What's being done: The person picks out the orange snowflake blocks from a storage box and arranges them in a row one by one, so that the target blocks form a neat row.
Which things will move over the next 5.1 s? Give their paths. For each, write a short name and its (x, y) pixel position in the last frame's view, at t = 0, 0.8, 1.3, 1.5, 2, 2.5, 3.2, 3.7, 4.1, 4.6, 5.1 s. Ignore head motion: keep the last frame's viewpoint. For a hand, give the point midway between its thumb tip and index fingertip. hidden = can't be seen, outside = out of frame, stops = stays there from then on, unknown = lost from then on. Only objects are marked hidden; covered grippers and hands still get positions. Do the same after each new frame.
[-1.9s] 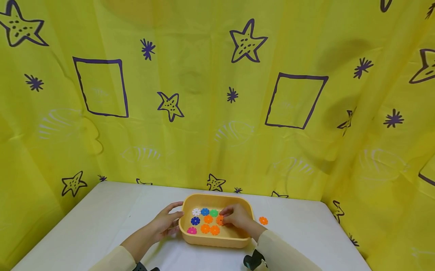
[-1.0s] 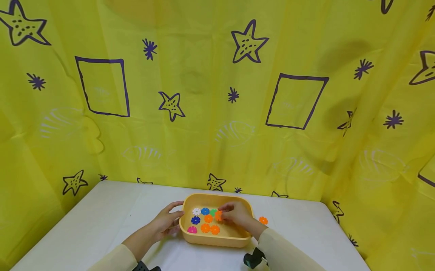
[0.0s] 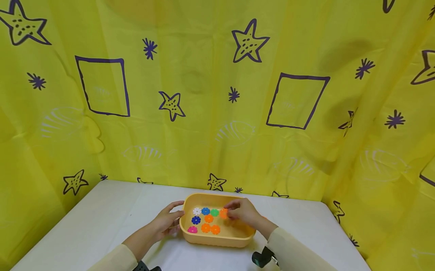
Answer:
orange snowflake block: (224, 214) (226, 216) (230, 215) (231, 215) (234, 214) (236, 213) (241, 211) (245, 210) (248, 211) (252, 212) (255, 212)
right hand: (229, 213) (230, 215) (234, 214) (235, 214) (238, 213) (240, 212) (245, 210) (249, 209) (253, 210) (256, 211) (260, 212)

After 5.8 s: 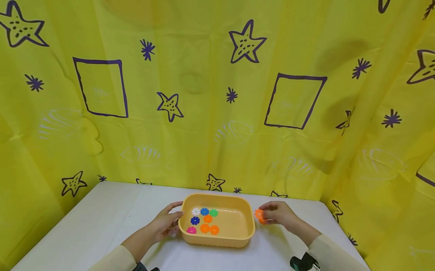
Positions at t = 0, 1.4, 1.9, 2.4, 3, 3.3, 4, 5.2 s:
orange snowflake block: (259, 214) (267, 215) (270, 216) (271, 217) (272, 219) stops
right hand: (264, 214) (272, 215) (275, 216) stops

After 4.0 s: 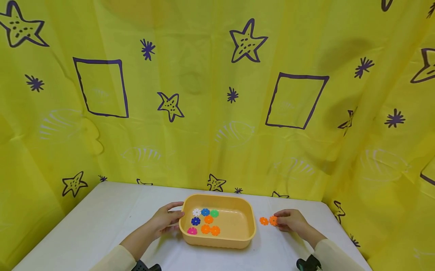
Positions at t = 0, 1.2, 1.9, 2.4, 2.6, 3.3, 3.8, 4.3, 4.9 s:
right hand: (279, 220) (278, 218) (262, 215) (251, 216) (247, 217) (238, 219) (232, 222) (227, 223) (222, 225)

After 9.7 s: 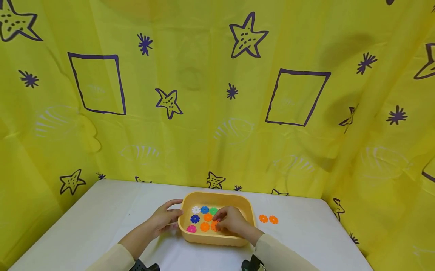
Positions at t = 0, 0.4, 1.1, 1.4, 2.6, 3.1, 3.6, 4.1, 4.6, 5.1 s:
orange snowflake block: (215, 226) (215, 226) (218, 228) (219, 227) (223, 226) (227, 224) (231, 223) (235, 221) (237, 219) (241, 218)
right hand: (217, 226) (217, 226) (220, 227) (222, 226) (227, 223) (230, 222) (235, 221) (238, 218) (240, 216) (245, 215)

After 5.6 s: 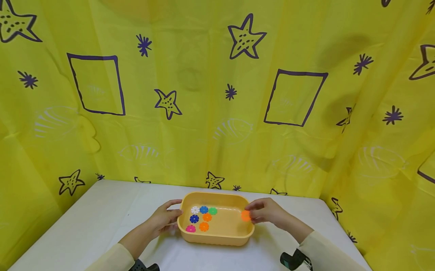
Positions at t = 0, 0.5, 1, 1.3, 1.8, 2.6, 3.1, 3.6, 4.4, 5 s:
orange snowflake block: (246, 215) (251, 215) (259, 215) (263, 216) (273, 215) (281, 217) (283, 219) stops
right hand: (250, 214) (255, 213) (262, 213) (268, 214) (277, 214) (286, 216) (288, 218) (289, 220) (284, 214) (265, 208)

